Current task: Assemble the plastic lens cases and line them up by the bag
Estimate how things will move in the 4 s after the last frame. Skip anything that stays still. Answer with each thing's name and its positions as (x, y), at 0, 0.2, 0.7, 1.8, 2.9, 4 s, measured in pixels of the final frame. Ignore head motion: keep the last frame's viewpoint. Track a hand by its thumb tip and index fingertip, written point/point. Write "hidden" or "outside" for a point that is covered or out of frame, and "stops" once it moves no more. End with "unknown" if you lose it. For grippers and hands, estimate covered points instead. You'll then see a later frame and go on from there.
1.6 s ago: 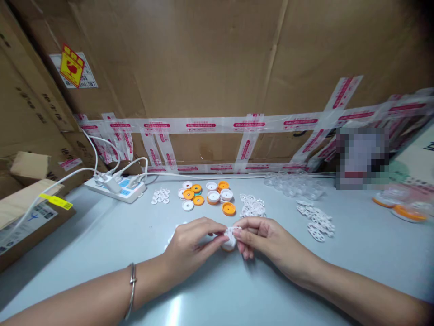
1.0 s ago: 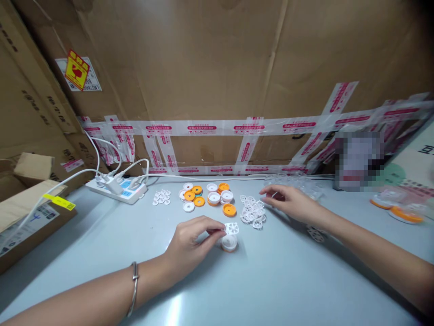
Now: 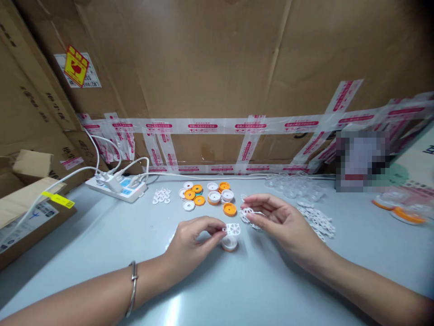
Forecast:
white perforated basket flap: (248, 215) (239, 230) (232, 232) (233, 237) (232, 225) (229, 236)
left hand: (223, 233)/(227, 231) (224, 236)/(228, 235) (222, 236)/(228, 236) (227, 238)/(231, 239) (231, 244)/(227, 225) (232, 249)/(232, 232)
right hand: (246, 213)/(244, 204) (239, 234)/(235, 222) (239, 236)/(232, 233) (254, 249)/(233, 241) (246, 229)/(232, 223) (231, 238)/(224, 239)

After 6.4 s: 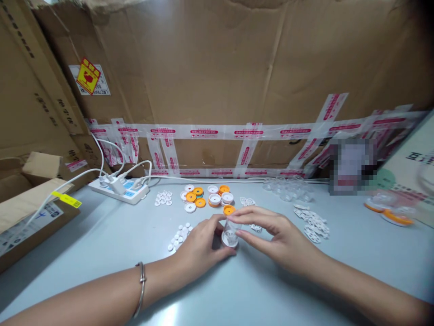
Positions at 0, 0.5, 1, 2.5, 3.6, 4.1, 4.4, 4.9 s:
orange and white lens case lid with basket stem: (230, 239) (229, 239) (230, 239) (229, 224) (231, 230) (232, 229) (233, 231) (229, 229)
clear plastic lens case cup: (231, 226) (230, 228) (230, 229) (229, 209) (234, 217) stops
left hand: (233, 253)/(232, 223) (235, 253)/(233, 224) (235, 252)/(233, 224) (232, 228)/(227, 218) (235, 230)/(230, 223) stops
right hand: (239, 231)/(228, 224) (238, 236)/(225, 228) (237, 237)/(224, 229) (232, 208)/(226, 203) (238, 214)/(235, 213) (240, 210)/(239, 214) (235, 213)/(239, 201) (233, 212)/(231, 204)

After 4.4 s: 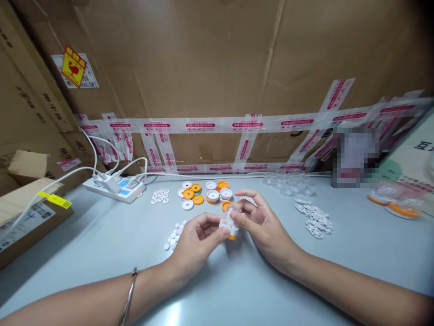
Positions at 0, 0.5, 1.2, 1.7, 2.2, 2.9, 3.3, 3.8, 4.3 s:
orange and white lens case lid with basket stem: (229, 230) (225, 228) (224, 228) (222, 227) (224, 228) (225, 231) (220, 225) stops
right hand: (231, 211)/(236, 198) (229, 210)/(227, 202) (231, 213)/(225, 203) (229, 218)/(225, 206) (231, 212)/(228, 207) (232, 212)/(237, 212) (233, 205)/(234, 191) (228, 213)/(228, 205) (226, 215)/(227, 208)

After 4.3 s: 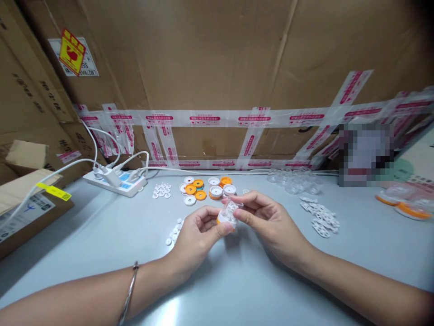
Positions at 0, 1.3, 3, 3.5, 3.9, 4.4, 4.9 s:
orange and white lens case lid with basket stem: (226, 222) (216, 215) hidden (371, 193) (371, 195) stops
white perforated basket flap: (231, 209) (219, 204) hidden hidden hidden hidden hidden
clear plastic lens case cup: (231, 208) (220, 202) hidden (376, 186) (375, 187) stops
left hand: (237, 224)/(230, 218) (227, 216)/(214, 213) (238, 245)/(241, 232) (237, 244)/(240, 232) (234, 244)/(240, 232) (240, 255)/(248, 252) (166, 191)/(172, 193)
right hand: (233, 211)/(233, 204) (239, 202)/(231, 191) unknown

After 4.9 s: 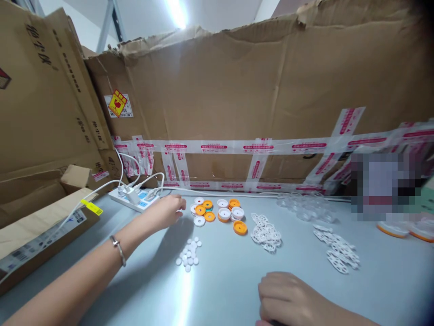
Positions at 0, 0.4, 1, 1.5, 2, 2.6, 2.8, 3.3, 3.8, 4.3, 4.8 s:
small white round knob with shaft: hidden hidden (188, 211) (209, 234) (238, 265) (238, 265) (238, 265) (238, 265) (238, 265) (238, 265) (236, 260)
orange round lid: (200, 210) (200, 210) (200, 210) (200, 210) (201, 209) (238, 262) (238, 263) (238, 263) (238, 265) (238, 265) (236, 260)
left hand: (179, 210)/(185, 212) (176, 211)/(182, 215) (194, 212)/(196, 215) (236, 258)/(232, 255) (201, 215)/(204, 205) (243, 283)/(246, 253) (241, 283)/(245, 255) (241, 281)/(244, 256) (171, 229)/(174, 233) (168, 233)/(171, 238) (209, 237)/(213, 241)

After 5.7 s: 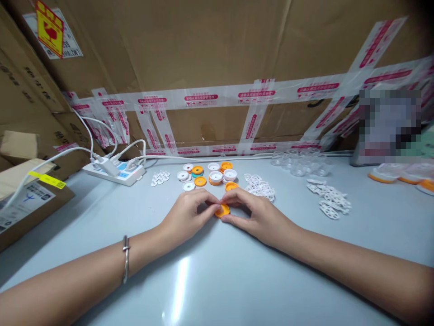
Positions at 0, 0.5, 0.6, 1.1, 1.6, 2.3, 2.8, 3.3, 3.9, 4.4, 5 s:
left hand: (217, 205)/(221, 209) (220, 209)/(225, 213) (219, 208)/(224, 211) (221, 210)/(223, 208) (221, 210)/(224, 209) (221, 211)/(224, 210) (219, 212)/(221, 213) (185, 197)/(190, 200) (192, 205)/(198, 211) (217, 206)/(221, 211) (216, 207)/(215, 210)
right hand: (224, 217)/(222, 206) (224, 218)/(223, 206) (225, 217)/(222, 206) (228, 213)/(225, 210) (229, 211)/(222, 209) (227, 212)/(220, 211) (227, 212)/(219, 217) (228, 212)/(221, 214) (228, 211)/(221, 212) (227, 212)/(220, 210) (227, 212)/(219, 216)

